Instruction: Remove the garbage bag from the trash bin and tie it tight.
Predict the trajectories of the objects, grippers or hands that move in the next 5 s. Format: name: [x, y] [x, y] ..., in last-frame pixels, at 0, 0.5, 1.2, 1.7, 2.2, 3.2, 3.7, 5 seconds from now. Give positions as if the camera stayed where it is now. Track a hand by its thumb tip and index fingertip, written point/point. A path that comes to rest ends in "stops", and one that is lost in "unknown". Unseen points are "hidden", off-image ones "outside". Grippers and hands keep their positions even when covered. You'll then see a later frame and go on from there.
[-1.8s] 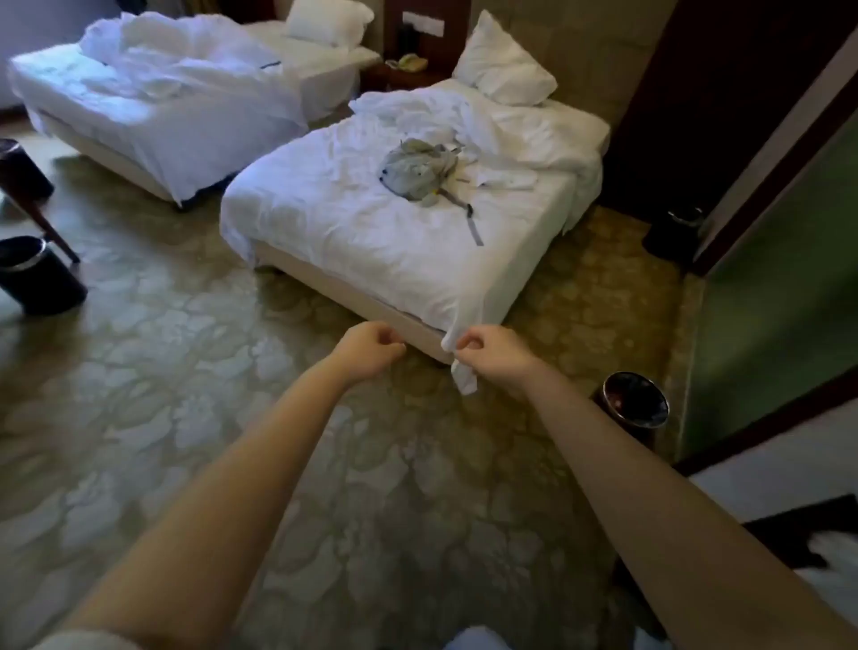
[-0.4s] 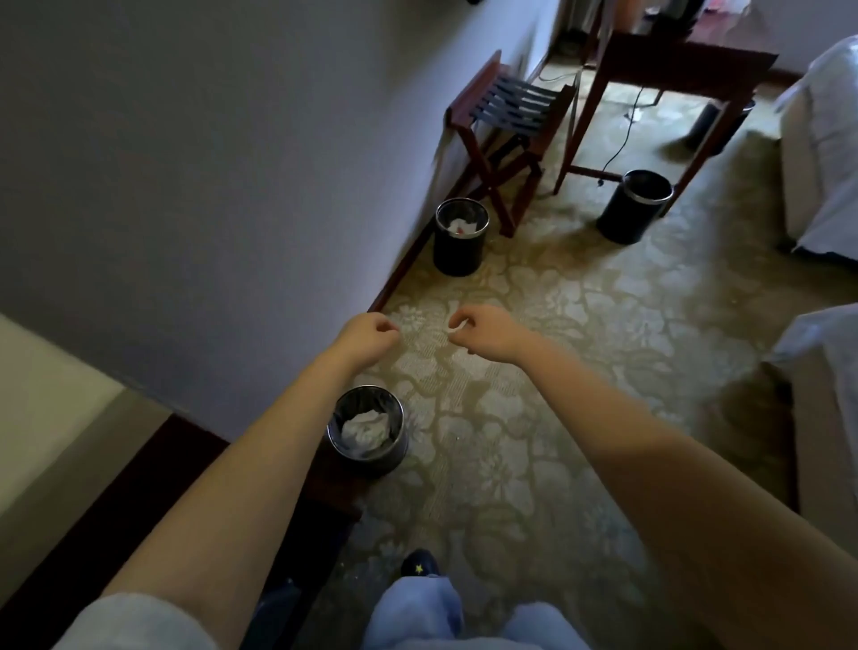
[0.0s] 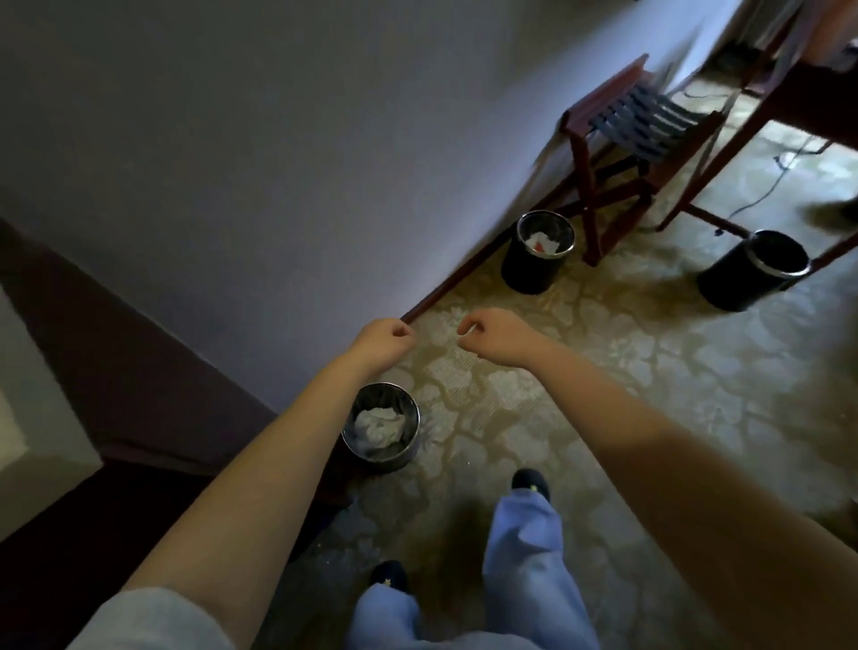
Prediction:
black bin sleeve with chrome rim: [381, 426] [381, 426] [381, 426] [381, 426] [386, 430] [387, 432] [387, 426] [462, 335]
left hand: [415, 337]/[417, 344] [375, 355]/[379, 359] [365, 430]/[365, 431] [373, 430]/[373, 427] [370, 447]/[354, 439] [376, 450]/[343, 448] [372, 441]/[340, 440] [445, 349]/[429, 332]
right hand: [458, 337]/[459, 334] [422, 324]/[417, 324] [416, 395]/[415, 392] [412, 406]/[409, 400] [413, 415]/[405, 395] [415, 420]/[409, 403] [413, 413]/[407, 396] [496, 337]/[501, 310]

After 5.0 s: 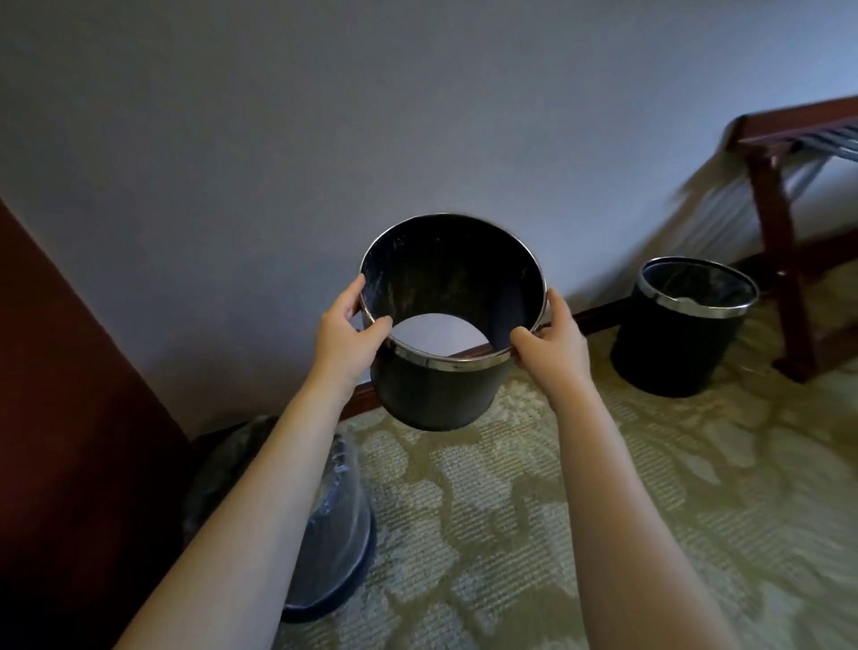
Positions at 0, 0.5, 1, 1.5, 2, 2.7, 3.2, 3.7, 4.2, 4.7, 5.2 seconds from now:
black bin sleeve with chrome rim: [449, 319] [490, 421] [477, 425] stops
clear garbage bag with white tissues: [302, 516] [302, 516] [302, 516] [302, 516] [276, 505] [271, 492] [270, 502] [274, 488] [263, 493] [262, 496] [245, 493]
left hand: [389, 315]/[364, 272] [444, 429]/[427, 390] [435, 420]/[416, 396] [283, 453]/[289, 444] [268, 532]/[265, 515] [224, 492]/[217, 505] [255, 525]/[233, 507] [293, 538]/[272, 468] [306, 551]/[270, 518] [246, 485]/[245, 494] [215, 455]/[212, 477]
right hand: [519, 333]/[544, 285] [548, 438]/[568, 396] [521, 406]/[536, 387] [326, 474]/[324, 451] [309, 529]/[314, 521] [276, 559]/[283, 504] [293, 506]/[306, 506] [303, 465]/[305, 477] [309, 446]/[311, 459] [290, 445]/[306, 432] [262, 469]/[272, 448]

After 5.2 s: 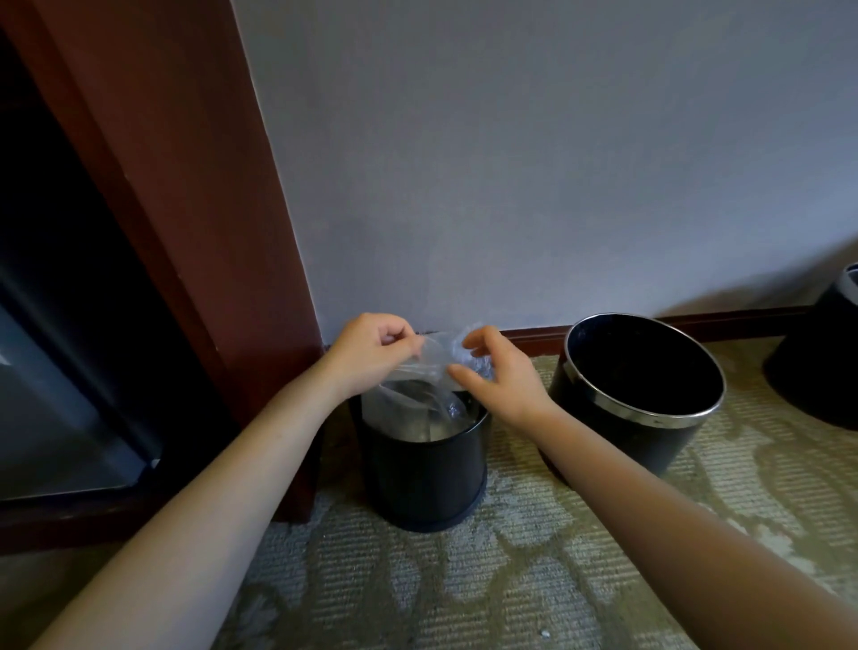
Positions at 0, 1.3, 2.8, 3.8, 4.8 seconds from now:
clear garbage bag with white tissues: [422, 386] [432, 403] [446, 416] [450, 415] [439, 418]
left hand: [421, 337]/[416, 355] [383, 389]/[333, 364] [463, 381]/[462, 356] [439, 402]/[429, 410] [400, 341]/[413, 343]
right hand: [450, 365]/[459, 349] [474, 366]/[522, 363] [512, 360]/[500, 356] [533, 348]/[520, 343] [453, 360]/[449, 363]

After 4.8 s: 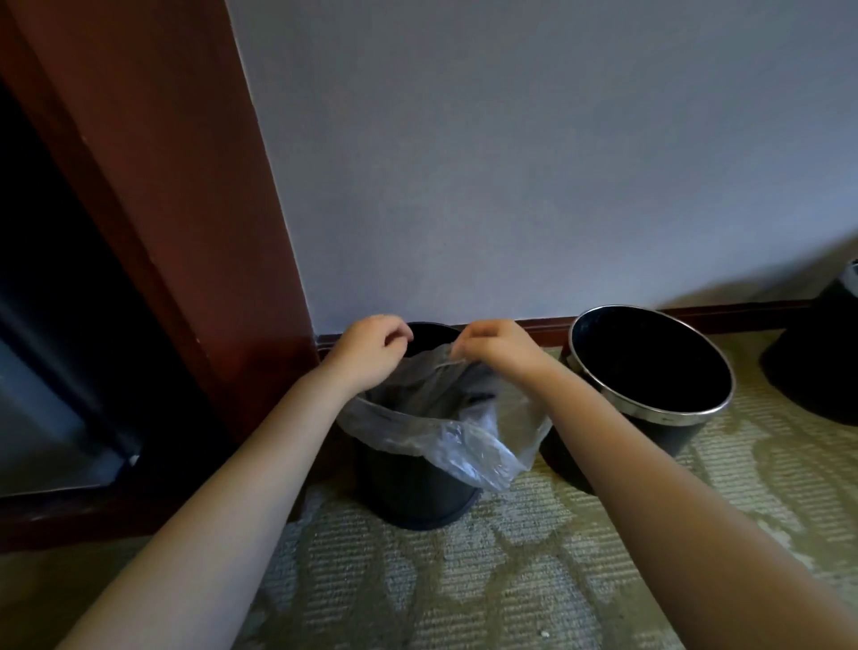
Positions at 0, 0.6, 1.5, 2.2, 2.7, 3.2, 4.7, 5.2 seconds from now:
clear garbage bag with white tissues: [440, 415] [449, 407] [431, 401] [424, 391] [423, 419] [428, 429] [434, 390] [431, 383]
left hand: [399, 334]/[412, 335] [411, 345]/[407, 347] [371, 346]/[344, 317] [352, 336]/[336, 334] [389, 342]/[390, 343] [349, 319]/[351, 320] [434, 361]/[426, 367] [380, 351]/[374, 366]
right hand: [456, 355]/[452, 357] [495, 343]/[483, 338] [481, 340]/[484, 311] [402, 386]/[406, 389] [430, 350]/[389, 295] [365, 403]/[385, 382] [455, 373]/[447, 342] [478, 336]/[487, 343]

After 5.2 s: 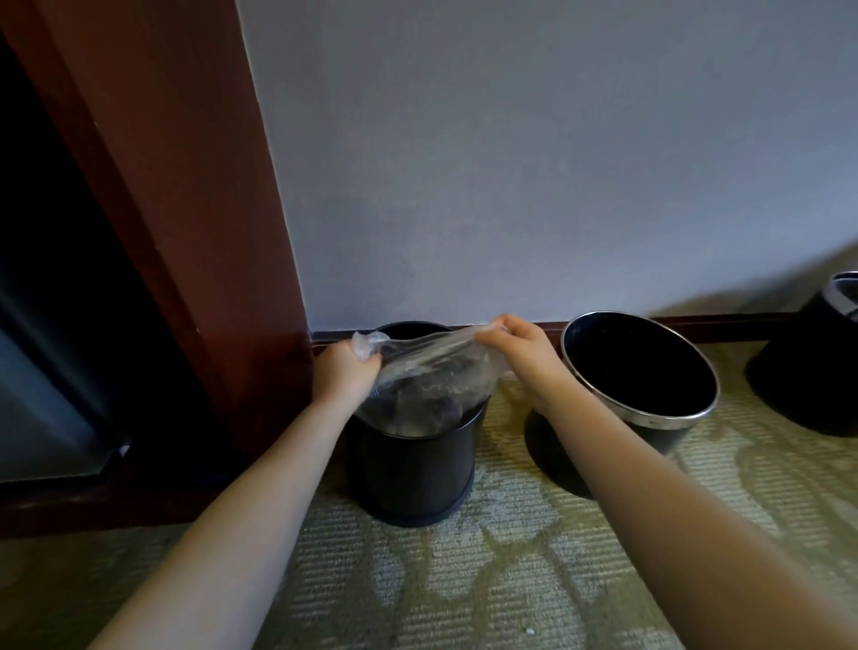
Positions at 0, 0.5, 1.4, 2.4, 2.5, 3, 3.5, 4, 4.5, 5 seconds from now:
clear garbage bag with white tissues: [426, 381] [405, 389] [412, 405] [434, 397] [438, 399] [437, 386] [438, 386] [444, 389] [416, 399] [414, 396]
left hand: [376, 348]/[370, 362] [390, 351]/[393, 347] [370, 349]/[357, 354] [473, 389]/[470, 342] [484, 388]/[484, 338] [451, 329]/[461, 339] [442, 329]/[448, 323] [454, 332]/[449, 316] [412, 330]/[408, 358] [421, 337]/[429, 349]
right hand: [474, 336]/[482, 342] [429, 368]/[438, 368] [455, 329]/[461, 347] [452, 344]/[452, 333] [460, 346]/[451, 330] [471, 309]/[469, 308] [474, 320]/[474, 324] [456, 325]/[461, 339] [432, 355]/[427, 365] [428, 357]/[429, 369]

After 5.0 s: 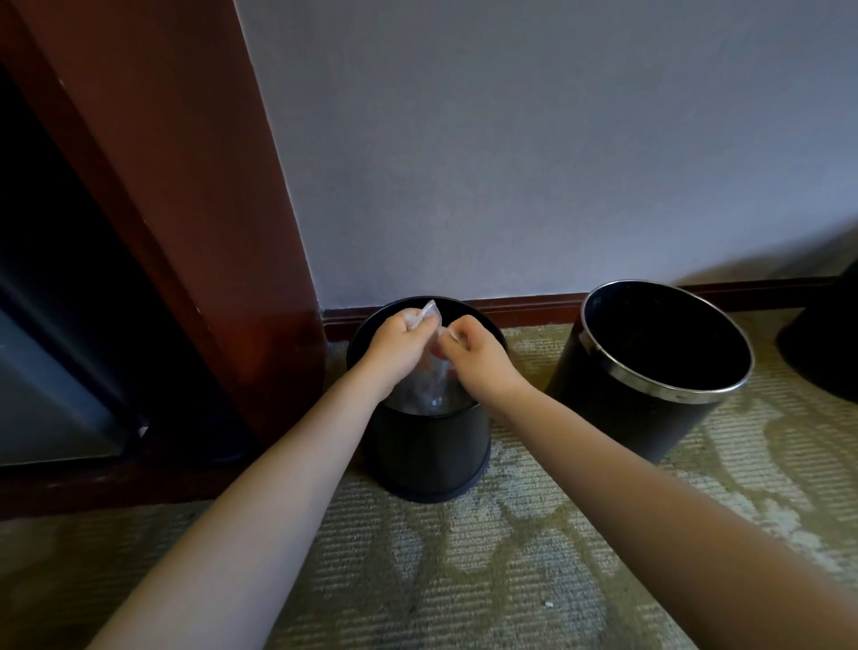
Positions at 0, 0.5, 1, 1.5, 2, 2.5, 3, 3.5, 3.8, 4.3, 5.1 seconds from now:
clear garbage bag with white tissues: [428, 374] [432, 374] [438, 372] [452, 365] [454, 367] [451, 369] [466, 372] [448, 363] [445, 349] [564, 325] [562, 490]
left hand: [433, 312]/[442, 324] [447, 352]/[438, 310] [443, 339]/[452, 328] [444, 325]/[452, 304] [447, 322]/[437, 328] [372, 333]/[368, 340] [460, 377]/[445, 338] [445, 328]/[437, 321] [452, 292]/[446, 281] [527, 254]/[506, 214] [538, 397]/[533, 392]
right hand: [441, 333]/[442, 345] [475, 355]/[457, 336] [452, 357]/[461, 366] [483, 305]/[469, 284] [480, 305]/[470, 307] [528, 324]/[524, 327] [499, 322]/[486, 323] [469, 312]/[483, 263] [470, 296]/[482, 285] [567, 215]/[594, 212] [569, 395]/[574, 388]

